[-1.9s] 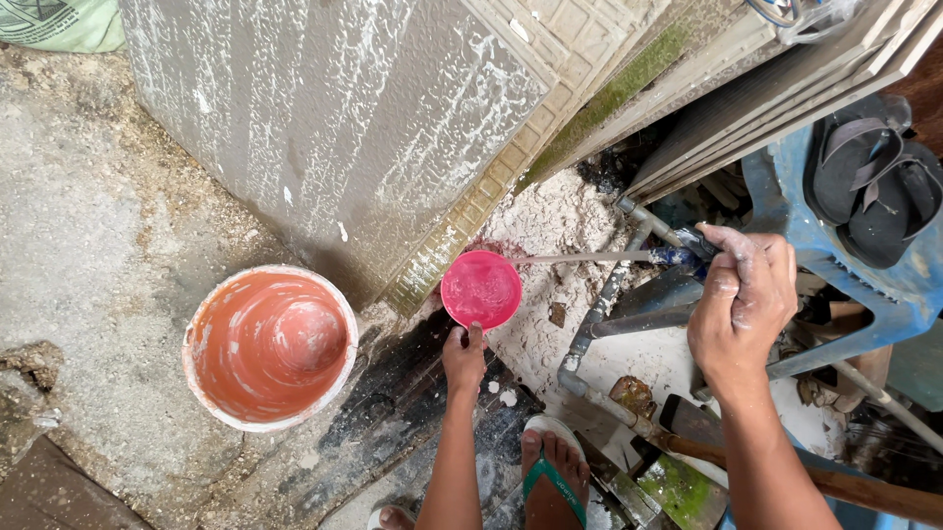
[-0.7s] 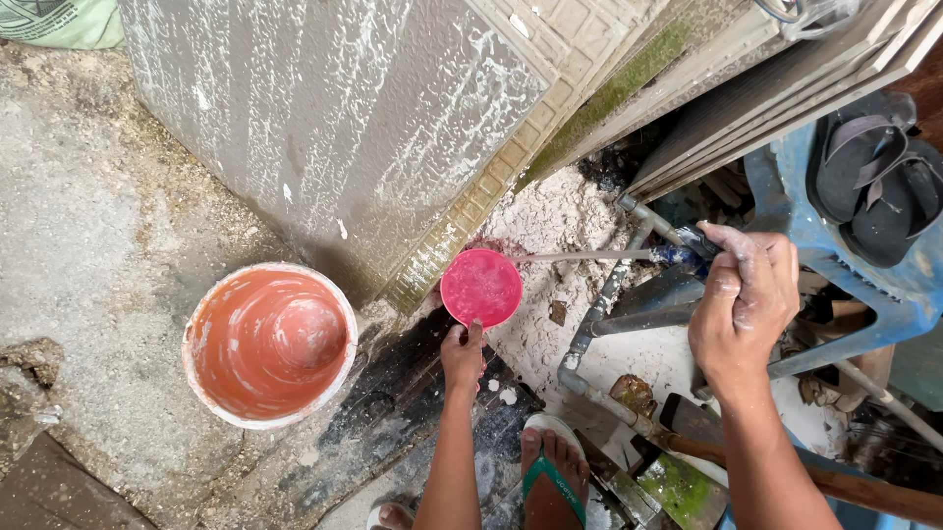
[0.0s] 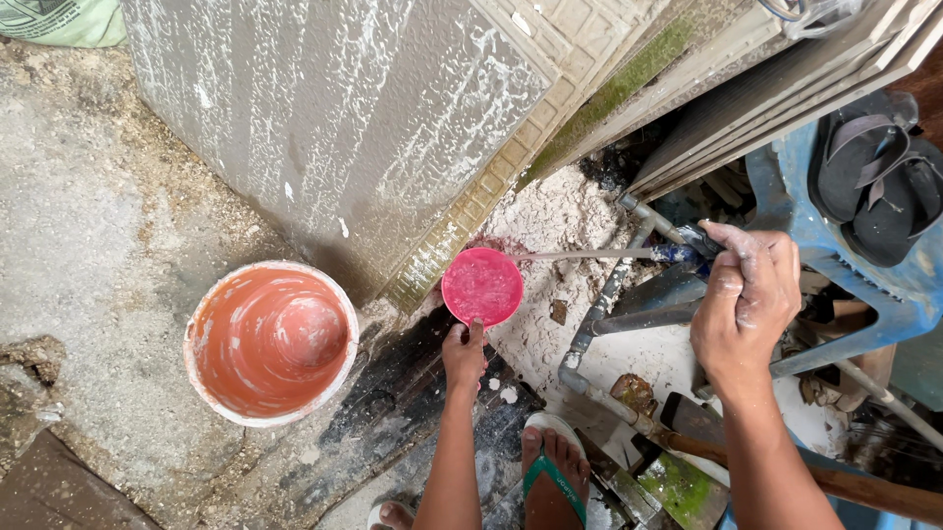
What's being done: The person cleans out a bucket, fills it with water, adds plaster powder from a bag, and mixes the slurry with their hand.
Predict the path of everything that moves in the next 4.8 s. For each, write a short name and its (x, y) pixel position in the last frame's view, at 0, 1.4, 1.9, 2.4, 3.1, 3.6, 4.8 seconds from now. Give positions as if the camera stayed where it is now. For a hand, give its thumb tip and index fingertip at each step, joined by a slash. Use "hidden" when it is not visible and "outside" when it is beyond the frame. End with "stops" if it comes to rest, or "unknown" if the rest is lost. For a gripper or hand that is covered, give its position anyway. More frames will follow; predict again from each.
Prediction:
pink plastic water dipper: (482, 287) (482, 288) (481, 294) (424, 301) (272, 359) (275, 355) (477, 299)
dark tap handle: (701, 240) (698, 278) (714, 291) (686, 305) stops
left hand: (478, 327)/(482, 336) (482, 329)/(482, 339) (471, 342)/(474, 357) (408, 361)/(408, 382) (298, 413)/(309, 423) (315, 397)/(313, 402) (453, 362)/(439, 374)
right hand: (740, 268)/(710, 236) (738, 266)/(701, 281) (752, 282)/(721, 302) (516, 384)/(513, 409) (357, 358)/(358, 346) (364, 362)/(359, 356) (733, 330)/(708, 298)

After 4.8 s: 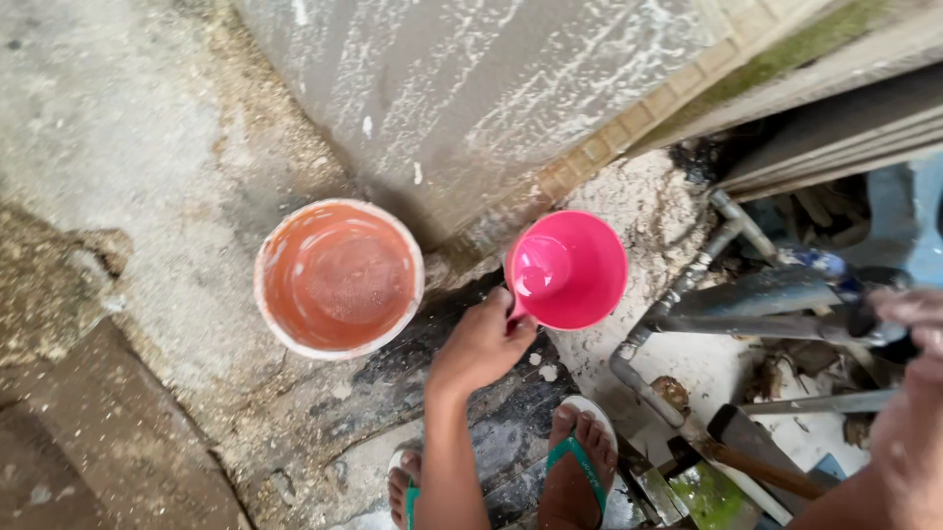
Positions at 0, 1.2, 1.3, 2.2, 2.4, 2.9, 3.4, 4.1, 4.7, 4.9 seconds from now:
pink plastic water dipper: (566, 269) (628, 246) (629, 247) (628, 246) (629, 247) (628, 248) (630, 249) (652, 255) stops
dark tap handle: (869, 319) (854, 248) (858, 249) (864, 246) (870, 243) (865, 244) (854, 263) (871, 312) (872, 268) (866, 264)
left hand: (529, 329)/(513, 338) (613, 312)/(604, 315) (614, 311)/(604, 313) (607, 309)/(604, 312) (607, 309)/(604, 314) (607, 310)/(605, 316) (610, 312)/(608, 315) (625, 316)/(624, 320) stops
right hand: (905, 354)/(882, 313) (835, 245)/(881, 280) (835, 245)/(879, 279) (895, 260)/(890, 280) (907, 269)/(873, 238) (897, 273)/(860, 242) (899, 279)/(844, 264) (884, 309)/(857, 313) (845, 265)/(865, 265) (848, 263)/(866, 262)

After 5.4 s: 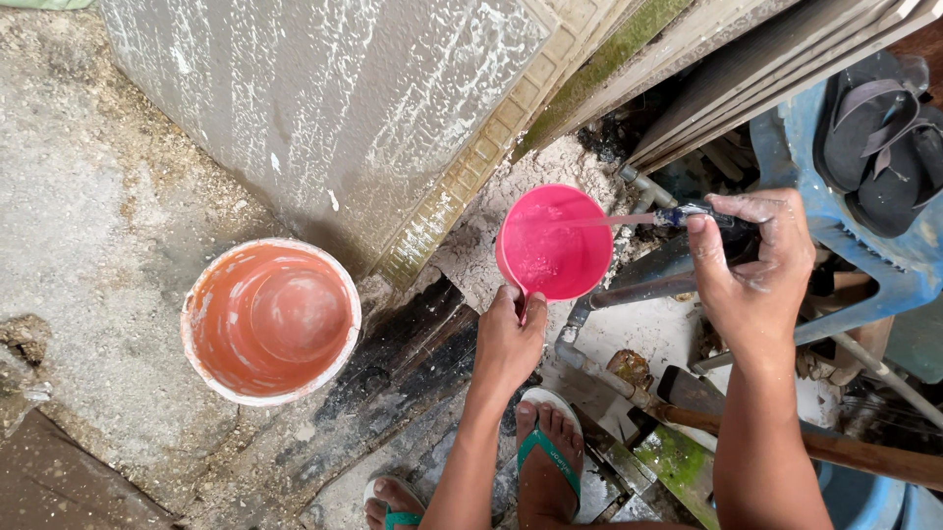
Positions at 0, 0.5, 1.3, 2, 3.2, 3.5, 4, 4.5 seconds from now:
dark tap handle: (710, 216) (705, 217) (732, 269) (721, 262) (736, 263) stops
right hand: (704, 218)/(717, 213) (742, 227)/(703, 208) (759, 234)/(727, 259) (753, 264)/(701, 255) (734, 257)/(724, 262) (732, 256)/(725, 261) (730, 257)/(723, 263) (730, 258)/(719, 266)

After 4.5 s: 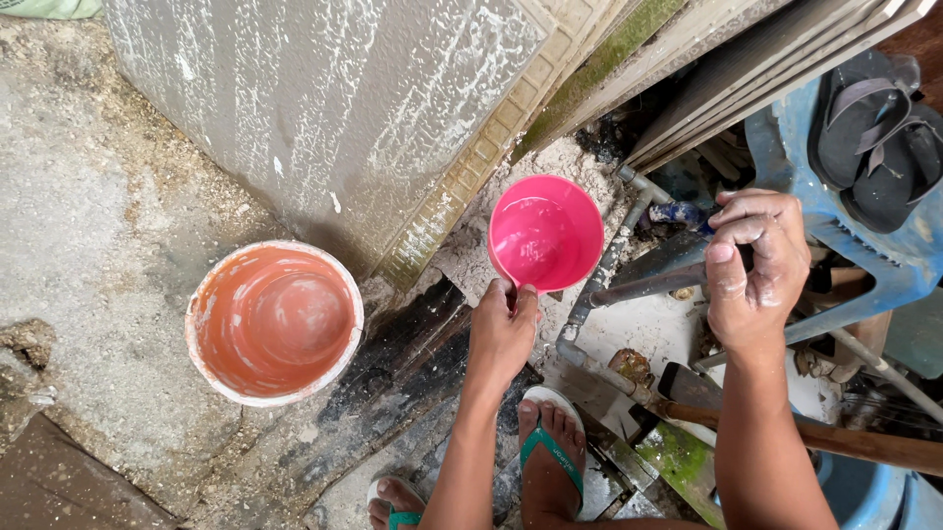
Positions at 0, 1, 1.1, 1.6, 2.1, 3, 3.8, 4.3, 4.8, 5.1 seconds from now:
pink plastic water dipper: (547, 234) (417, 255) (364, 265) (113, 406) outside (517, 260) (585, 239) (576, 240) (288, 291) (66, 415)
dark tap handle: (735, 258) (706, 261) (706, 261) (706, 261) (706, 261) (706, 261) (724, 225) (718, 269) (716, 244) (716, 244)
left hand: (529, 298)/(533, 308) (443, 316)/(424, 346) (402, 327)/(394, 352) (260, 419)/(264, 432) (192, 453)/(185, 465) (519, 336)/(504, 342) (567, 313)/(557, 316) (555, 313)/(547, 309) (349, 351)/(345, 356) (231, 432)/(221, 438)
right hand: (726, 250)/(715, 259) (565, 397)/(560, 388) (496, 361)/(492, 359) (375, 354)/(382, 329) (349, 343)/(370, 335) (734, 284)/(740, 204) (705, 210)/(702, 207) (753, 251)/(709, 262) (479, 341)/(476, 341) (314, 367)/(361, 318)

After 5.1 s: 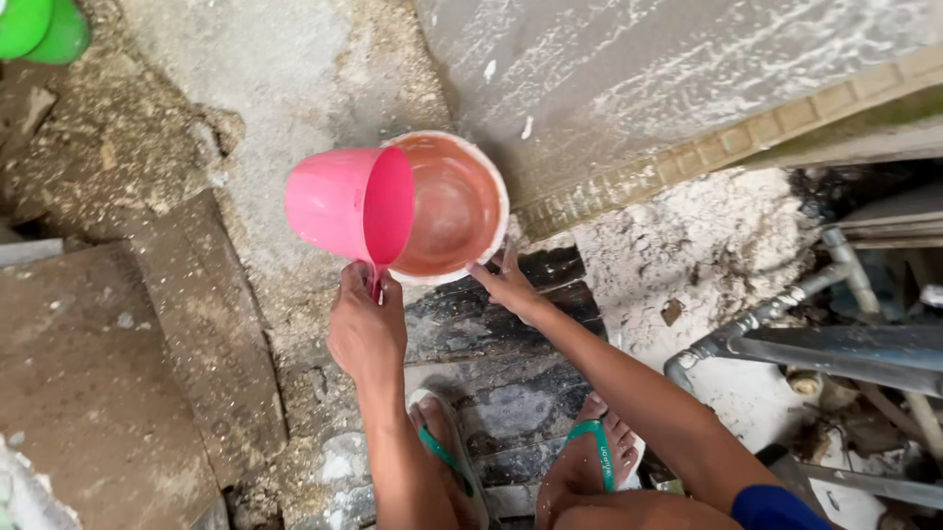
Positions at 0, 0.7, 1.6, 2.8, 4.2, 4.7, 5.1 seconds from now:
pink plastic water dipper: (352, 205) (401, 192) hidden hidden hidden hidden hidden
orange plaster-stained bucket: (435, 208) (461, 231) (643, 262) hidden hidden hidden hidden
left hand: (386, 286)/(374, 287) (403, 280)/(399, 275) unknown
right hand: (464, 269)/(509, 247) (510, 280)/(508, 258) (738, 418)/(730, 396) unknown

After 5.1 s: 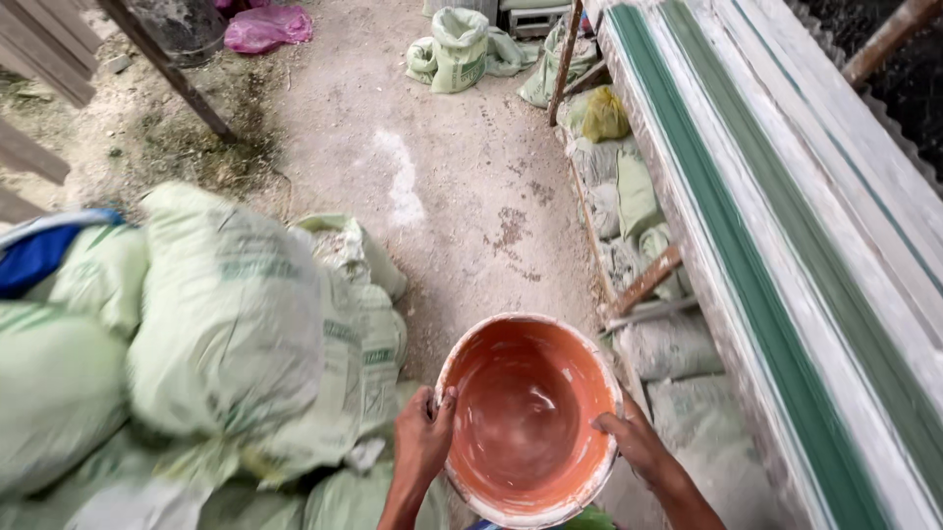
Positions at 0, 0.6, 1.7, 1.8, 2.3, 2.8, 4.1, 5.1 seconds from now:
orange plaster-stained bucket: (528, 420) (471, 148) outside outside (458, 54) (488, 97) (483, 78) (483, 78)
left hand: (454, 398)/(434, 428) (420, 153)/(416, 170) outside outside (433, 54)/(425, 54) (467, 96)/(463, 98) (453, 20)/(454, 12) (450, 13)/(454, 10)
right hand: (600, 426)/(593, 386) (515, 135)/(521, 134) outside outside/(473, 7) (482, 59)/(484, 68) (510, 99)/(513, 108) (466, 47)/(473, 47) (464, 50)/(470, 53)

